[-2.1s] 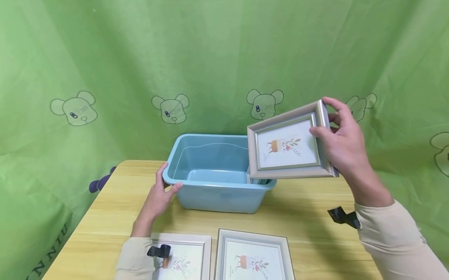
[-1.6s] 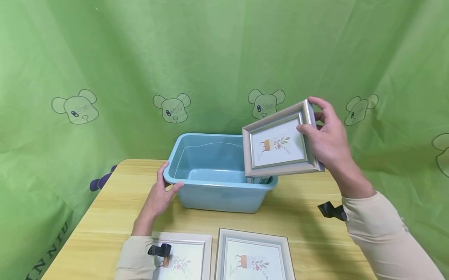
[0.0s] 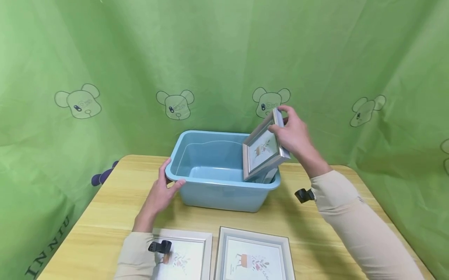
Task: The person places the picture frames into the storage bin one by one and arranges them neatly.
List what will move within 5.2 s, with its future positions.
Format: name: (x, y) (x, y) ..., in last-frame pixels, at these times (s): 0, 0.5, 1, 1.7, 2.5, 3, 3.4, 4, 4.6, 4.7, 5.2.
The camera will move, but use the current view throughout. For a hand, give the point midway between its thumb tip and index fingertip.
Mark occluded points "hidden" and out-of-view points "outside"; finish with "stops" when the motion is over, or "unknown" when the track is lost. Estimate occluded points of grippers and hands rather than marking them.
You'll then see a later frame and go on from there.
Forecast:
silver-gray picture frame: (265, 148) (264, 151) (261, 154) (259, 158) (256, 161) stops
right hand: (285, 116) (281, 118) (278, 122) (274, 130) (271, 141) (270, 144) (271, 144) (271, 146) (268, 143) (268, 144) (269, 153)

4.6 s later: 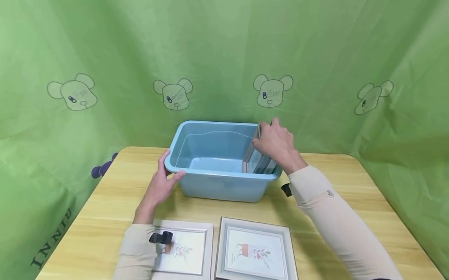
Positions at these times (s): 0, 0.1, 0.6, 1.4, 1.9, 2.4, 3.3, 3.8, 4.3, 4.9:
right hand: (270, 134) (269, 135) (270, 144) (275, 164) (276, 174) (282, 184) (285, 202) (285, 217) (289, 227) (287, 228)

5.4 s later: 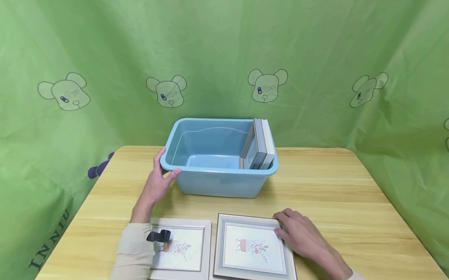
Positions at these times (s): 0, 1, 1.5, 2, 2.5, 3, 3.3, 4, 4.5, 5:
cream and blue picture frame: (253, 246) (255, 246) (255, 244) (264, 241) (271, 229) (276, 214) (286, 199) (298, 160) (296, 141) (285, 131)
right hand: (284, 221) (286, 218) (288, 216) (294, 209) (305, 198) (323, 187) (339, 175) (359, 138) (357, 115) (337, 101)

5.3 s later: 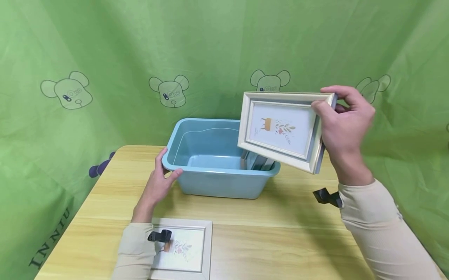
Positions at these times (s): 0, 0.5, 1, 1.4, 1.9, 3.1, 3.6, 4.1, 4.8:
cream and blue picture frame: (284, 129) (276, 128) (269, 127) (266, 130) (262, 134) (255, 137) (253, 139) (252, 142) (249, 144)
right hand: (330, 96) (317, 95) (304, 95) (299, 96) (288, 99) (273, 103) (269, 106) (266, 108) (262, 114)

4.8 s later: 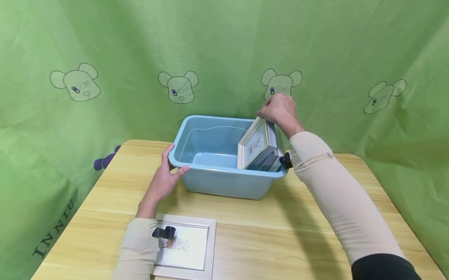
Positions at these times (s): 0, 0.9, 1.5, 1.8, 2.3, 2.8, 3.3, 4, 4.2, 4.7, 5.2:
cream and blue picture frame: (257, 145) (253, 147) stops
right hand: (272, 115) (270, 122) (270, 122) (269, 122) (268, 128) (267, 128) (267, 122) (262, 135) (262, 143) (249, 169) (228, 208)

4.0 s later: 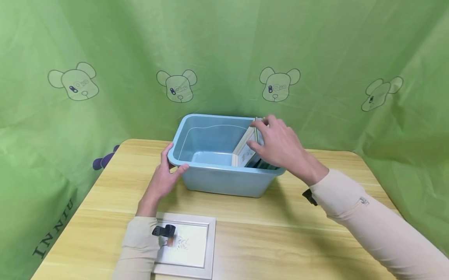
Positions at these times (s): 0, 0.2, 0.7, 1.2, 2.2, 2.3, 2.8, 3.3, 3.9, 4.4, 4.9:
pale pinkish-white picture frame: (180, 243) (180, 243) (180, 243) (180, 243) (180, 243) (180, 243) (180, 244) (183, 242) (198, 240) (210, 241) (214, 238)
right hand: (260, 133) (261, 141) (248, 167) (227, 206) (216, 221) (215, 221) (215, 222) (217, 221) (232, 213) (240, 208) (244, 205)

